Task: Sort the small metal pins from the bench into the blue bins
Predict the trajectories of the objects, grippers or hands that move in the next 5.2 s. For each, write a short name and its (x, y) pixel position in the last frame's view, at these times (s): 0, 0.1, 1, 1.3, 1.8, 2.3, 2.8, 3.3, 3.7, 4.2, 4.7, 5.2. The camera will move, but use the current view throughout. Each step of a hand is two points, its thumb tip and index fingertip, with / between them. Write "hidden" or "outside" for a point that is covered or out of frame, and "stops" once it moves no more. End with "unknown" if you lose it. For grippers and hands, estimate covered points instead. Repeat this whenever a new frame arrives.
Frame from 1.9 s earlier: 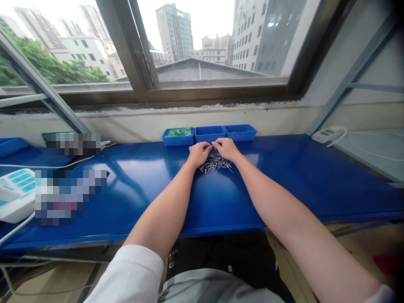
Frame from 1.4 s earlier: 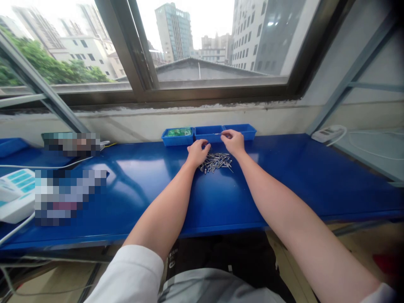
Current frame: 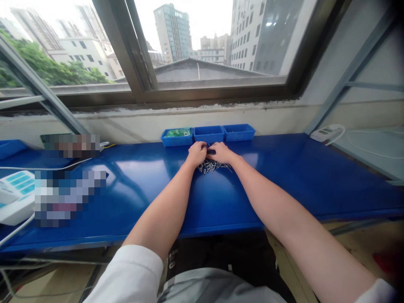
small metal pin: hidden hidden hidden hidden hidden hidden hidden hidden (210, 147) (215, 137) hidden hidden
right hand: (206, 157)/(206, 153) (207, 156)/(207, 155) (212, 146)/(210, 146) (214, 142)/(212, 143) (233, 138)/(238, 130) (223, 141)/(224, 135) (205, 156)/(205, 156) (209, 150)/(208, 153) (210, 144)/(211, 148) (218, 138)/(217, 139) (231, 138)/(237, 129) (227, 139)/(233, 128)

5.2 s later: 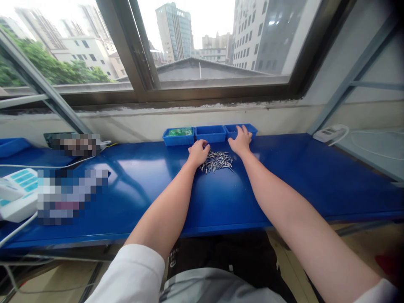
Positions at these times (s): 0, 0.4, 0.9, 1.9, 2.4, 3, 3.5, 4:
small metal pin: hidden hidden (212, 151) (227, 133) hidden hidden hidden hidden
right hand: (229, 139)/(235, 128) (208, 157)/(210, 152) (212, 151)/(211, 154) (227, 136)/(226, 131) (231, 142)/(240, 128) (206, 157)/(207, 153) (209, 155)/(210, 156) (211, 143)/(214, 150)

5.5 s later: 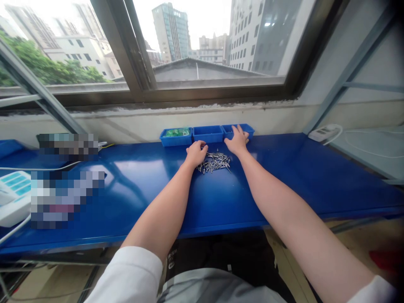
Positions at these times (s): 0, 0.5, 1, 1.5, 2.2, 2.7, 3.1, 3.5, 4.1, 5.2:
small metal pin: hidden hidden hidden (209, 148) (212, 139) hidden hidden hidden hidden hidden
right hand: (226, 140)/(231, 127) (204, 155)/(203, 151) (208, 154)/(210, 155) (210, 148)/(209, 151) (215, 139)/(215, 140) (231, 139)/(236, 128) (218, 143)/(220, 134) (204, 156)/(204, 155) (207, 153)/(207, 156) (209, 145)/(210, 146)

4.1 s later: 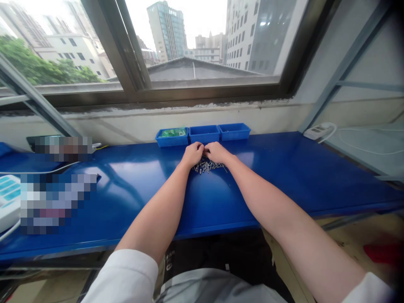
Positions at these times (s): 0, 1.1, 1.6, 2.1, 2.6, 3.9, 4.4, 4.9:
left hand: (202, 146)/(205, 148) (202, 145)/(205, 147) (201, 142)/(202, 144) (185, 138)/(188, 137) (199, 145)/(197, 146) (204, 145)/(205, 146) (200, 142)/(200, 141) (198, 145)/(198, 142)
right hand: (204, 153)/(204, 156) (206, 145)/(206, 146) (212, 139)/(212, 140) (229, 136)/(231, 130) (224, 141)/(223, 139) (208, 143)/(208, 144) (212, 140)/(210, 137) (213, 141)/(213, 129)

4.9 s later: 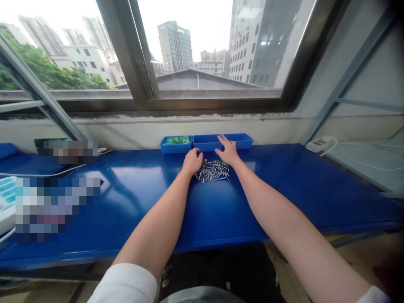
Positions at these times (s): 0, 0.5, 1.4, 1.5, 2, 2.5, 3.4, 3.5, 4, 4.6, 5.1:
small metal pin: hidden (212, 161) (209, 153) (209, 153) (221, 138) hidden hidden hidden hidden hidden hidden
left hand: (201, 153)/(201, 150) (204, 156)/(206, 154) (206, 154)/(207, 155) (207, 154)/(208, 155) (201, 152)/(198, 147) (202, 153)/(200, 149) (203, 156)/(202, 152) (203, 156)/(202, 152) (205, 155)/(204, 152) (210, 155)/(210, 158) (208, 156)/(209, 159)
right hand: (217, 150)/(217, 138) (213, 162)/(213, 163) (211, 149)/(213, 153) (212, 149)/(213, 153) (222, 148)/(221, 141) (227, 150)/(231, 135) (216, 161)/(216, 161) (216, 161)/(215, 161) (213, 155)/(213, 157) (211, 148)/(212, 151) (212, 152)/(211, 152)

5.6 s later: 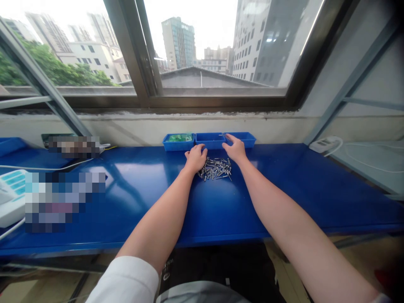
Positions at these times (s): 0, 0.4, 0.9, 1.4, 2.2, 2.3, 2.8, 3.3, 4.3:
small metal pin: hidden hidden (216, 159) (213, 155) (216, 141) (222, 138) hidden hidden hidden
left hand: (206, 149)/(206, 146) (205, 152)/(204, 149) (206, 154)/(206, 152) (210, 155)/(211, 154) (207, 150)/(207, 149) (206, 150)/(206, 149) (207, 154)/(206, 152) (209, 156)/(207, 155) (210, 155)/(210, 156)
right hand: (224, 144)/(225, 135) (225, 149)/(229, 136) (219, 158)/(219, 158) (214, 156)/(214, 158) (220, 145)/(219, 144) (223, 145)/(222, 140) (226, 148)/(229, 136) (213, 163)/(215, 161) (214, 158)/(213, 159)

